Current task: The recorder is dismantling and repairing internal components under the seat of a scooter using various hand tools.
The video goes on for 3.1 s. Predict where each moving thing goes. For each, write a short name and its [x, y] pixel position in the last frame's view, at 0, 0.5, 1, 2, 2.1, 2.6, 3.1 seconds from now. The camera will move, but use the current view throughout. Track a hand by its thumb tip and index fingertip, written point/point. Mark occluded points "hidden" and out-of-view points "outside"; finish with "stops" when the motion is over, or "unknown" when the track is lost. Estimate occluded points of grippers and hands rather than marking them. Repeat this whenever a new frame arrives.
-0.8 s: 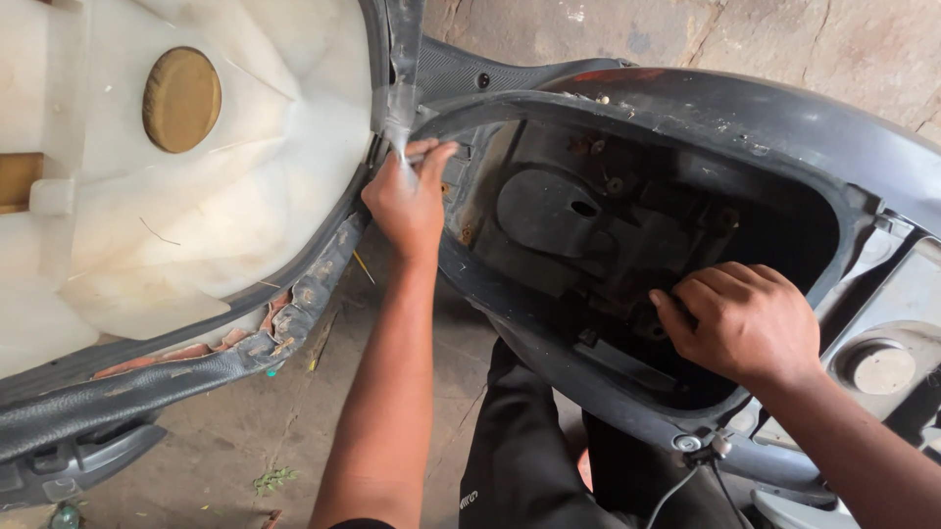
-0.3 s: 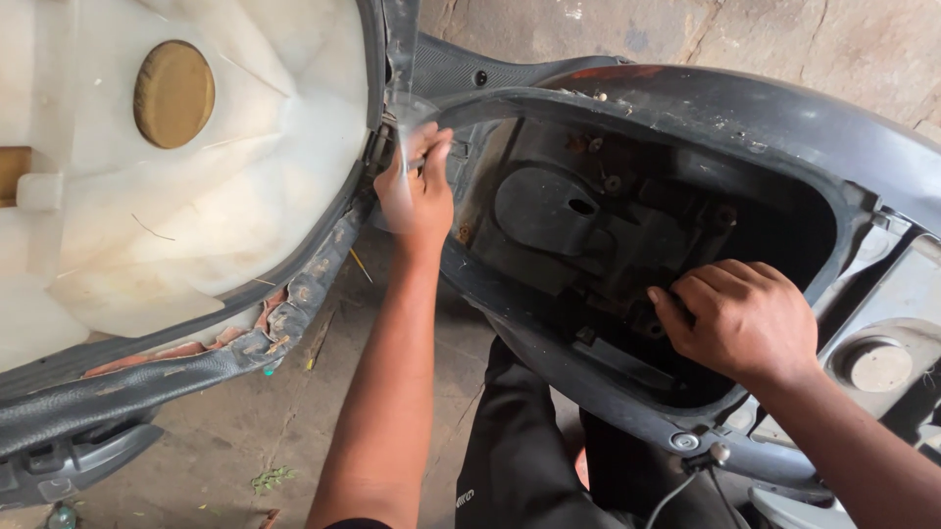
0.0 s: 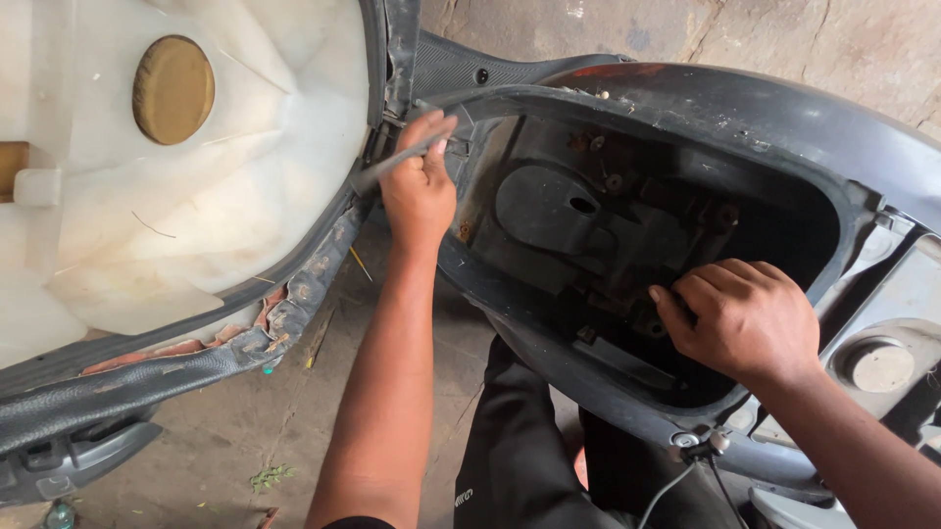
metal T-handle socket wrench: [409, 154] [405, 149] [417, 218] [473, 297] [472, 301] [551, 375] [463, 427]
left hand: [443, 137]/[437, 113] [439, 136]/[419, 137] [429, 178]/[442, 177] [503, 265]/[514, 253] [499, 265]/[508, 248] [584, 336]/[607, 318] [503, 395]/[528, 376]
right hand: [658, 286]/[694, 305] [657, 285]/[695, 306] [660, 286]/[696, 306] [665, 292]/[704, 312] [667, 291]/[706, 314] [662, 304]/[688, 243] [680, 286]/[715, 237]

